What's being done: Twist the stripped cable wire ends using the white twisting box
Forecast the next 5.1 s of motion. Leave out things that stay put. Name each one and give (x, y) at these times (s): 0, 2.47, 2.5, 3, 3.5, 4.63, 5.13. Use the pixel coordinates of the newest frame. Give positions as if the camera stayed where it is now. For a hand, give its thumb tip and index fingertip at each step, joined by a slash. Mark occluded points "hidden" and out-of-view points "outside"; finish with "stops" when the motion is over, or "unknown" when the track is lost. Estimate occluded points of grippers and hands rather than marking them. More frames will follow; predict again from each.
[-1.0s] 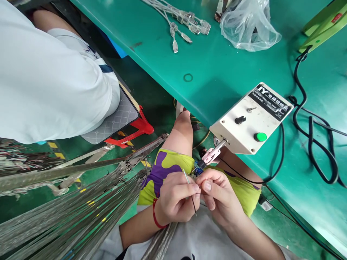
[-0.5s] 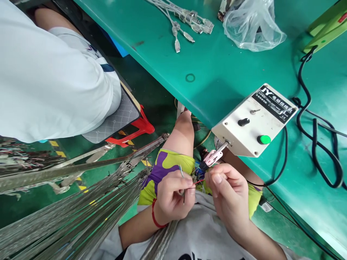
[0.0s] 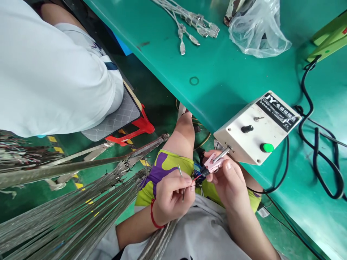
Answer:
braided cable with stripped wire ends: (184, 189) (195, 206) (196, 206) (204, 210) (204, 212) (192, 200) (184, 190)
right hand: (223, 157)/(208, 163) (202, 191)/(200, 195) (203, 191)/(201, 194) (206, 190)/(204, 193) (208, 190)/(206, 192) (204, 196)/(200, 198) (224, 165)/(210, 178)

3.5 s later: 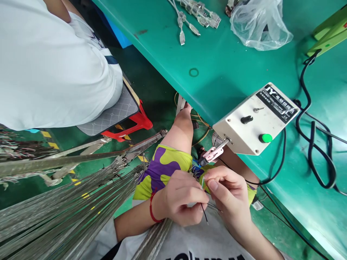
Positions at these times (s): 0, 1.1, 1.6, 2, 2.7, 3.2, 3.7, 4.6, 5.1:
braided cable with stripped wire ends: (202, 201) (190, 190) (183, 181) (185, 180) (186, 178) (186, 172) (184, 173) (191, 197) (193, 194)
left hand: (206, 201)/(206, 206) (200, 193)/(194, 187) (191, 177)/(188, 177) (191, 175)/(189, 175) (197, 172)/(193, 172) (193, 171)/(191, 169) (191, 171)/(190, 171) (197, 195)/(198, 195) (203, 189)/(202, 190)
right hand: (206, 180)/(204, 182) (203, 186)/(198, 187) (223, 156)/(209, 169) (221, 148)/(202, 150) (225, 146)/(198, 150) (251, 160)/(271, 144) (242, 158)/(272, 140) (199, 183)/(198, 186) (200, 178)/(200, 183)

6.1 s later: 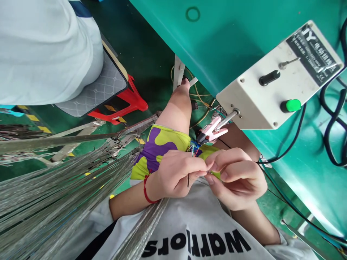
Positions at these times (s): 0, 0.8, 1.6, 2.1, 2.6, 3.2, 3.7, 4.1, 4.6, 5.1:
braided cable with stripped wire ends: (189, 178) (189, 176) (191, 175) (190, 175) (190, 175) (188, 176) (185, 167) (175, 155) (184, 169) (184, 171)
left hand: (206, 171)/(205, 172) (204, 170)/(203, 173) (205, 170)/(204, 173) (205, 171)/(203, 174) (204, 170)/(202, 173) (206, 173)/(202, 175) (206, 177)/(200, 176) (180, 156)/(179, 156) (202, 172)/(200, 173) (205, 174)/(200, 175)
right hand: (205, 174)/(218, 183) (204, 172)/(214, 186) (206, 172)/(217, 179) (206, 171)/(219, 179) (205, 172)/(218, 178) (203, 173)/(213, 181) (201, 177)/(218, 191) (201, 183)/(209, 191) (199, 178)/(205, 178) (197, 177)/(206, 181)

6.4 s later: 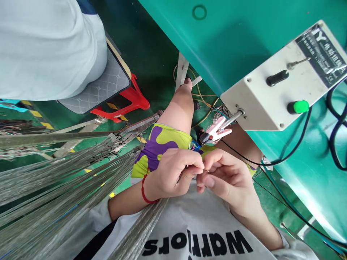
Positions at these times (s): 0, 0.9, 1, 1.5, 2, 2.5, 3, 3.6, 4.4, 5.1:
braided cable with stripped wire ends: (188, 168) (187, 173) (187, 174) (189, 176) (190, 175) (181, 179) (182, 185) (184, 184) (188, 180) (187, 172)
left hand: (206, 168)/(202, 173) (207, 166)/(207, 170) (208, 166)/(206, 171) (209, 168)/(207, 172) (210, 174)/(207, 177) (199, 167)/(203, 170) (196, 169)/(201, 172) (196, 167)/(203, 171) (200, 169)/(203, 176) (203, 168)/(197, 177)
right hand: (199, 179)/(205, 175) (204, 173)/(212, 172) (203, 174)/(212, 173) (202, 175)/(211, 175) (204, 176)/(212, 182) (203, 172)/(208, 173) (194, 190)/(208, 178) (192, 183)/(209, 178) (204, 181)/(213, 187) (201, 171)/(202, 178)

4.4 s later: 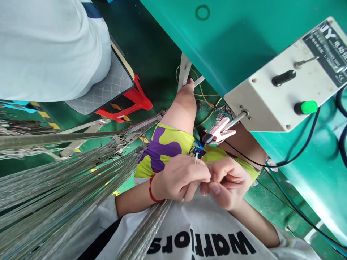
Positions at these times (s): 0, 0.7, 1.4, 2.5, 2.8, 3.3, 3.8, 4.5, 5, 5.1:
braided cable with stripped wire ends: (191, 181) (190, 173) (194, 172) (195, 172) (197, 174) (186, 179) (189, 179) (191, 179) (179, 170) (176, 164)
left hand: (203, 170)/(206, 177) (206, 169)/(201, 178) (205, 169)/(200, 178) (206, 168)/(200, 179) (208, 171)/(202, 180) (205, 180)/(201, 183) (209, 183)/(210, 179) (210, 182)/(210, 176) (192, 166)/(194, 166) (189, 160)/(191, 158)
right hand: (207, 182)/(216, 189) (204, 172)/(205, 179) (203, 176)/(202, 186) (202, 173)/(203, 184) (206, 176)/(205, 187) (212, 195)/(223, 190) (203, 182)/(214, 182) (207, 180)/(215, 183) (212, 166)/(213, 172) (225, 155)/(210, 166)

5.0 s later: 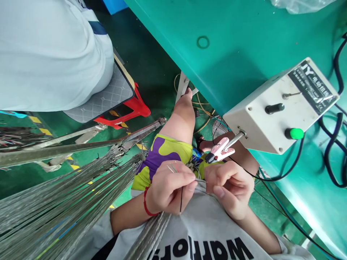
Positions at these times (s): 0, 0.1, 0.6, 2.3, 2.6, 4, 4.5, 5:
braided cable with stripped wire ends: (183, 187) (180, 182) (189, 176) (192, 169) (183, 174) (195, 176) (188, 180) (181, 185)
left hand: (196, 185)/(197, 183) (193, 178)/(194, 176) (198, 167)/(199, 172) (196, 166)/(201, 168) (186, 169)/(190, 171) (199, 165)/(203, 169) unknown
right hand: (214, 183)/(215, 190) (226, 173)/(211, 182) (238, 150)/(211, 143) (270, 160)/(275, 143) (282, 171)/(277, 157) (234, 141)/(209, 140) (254, 180)/(237, 156) unknown

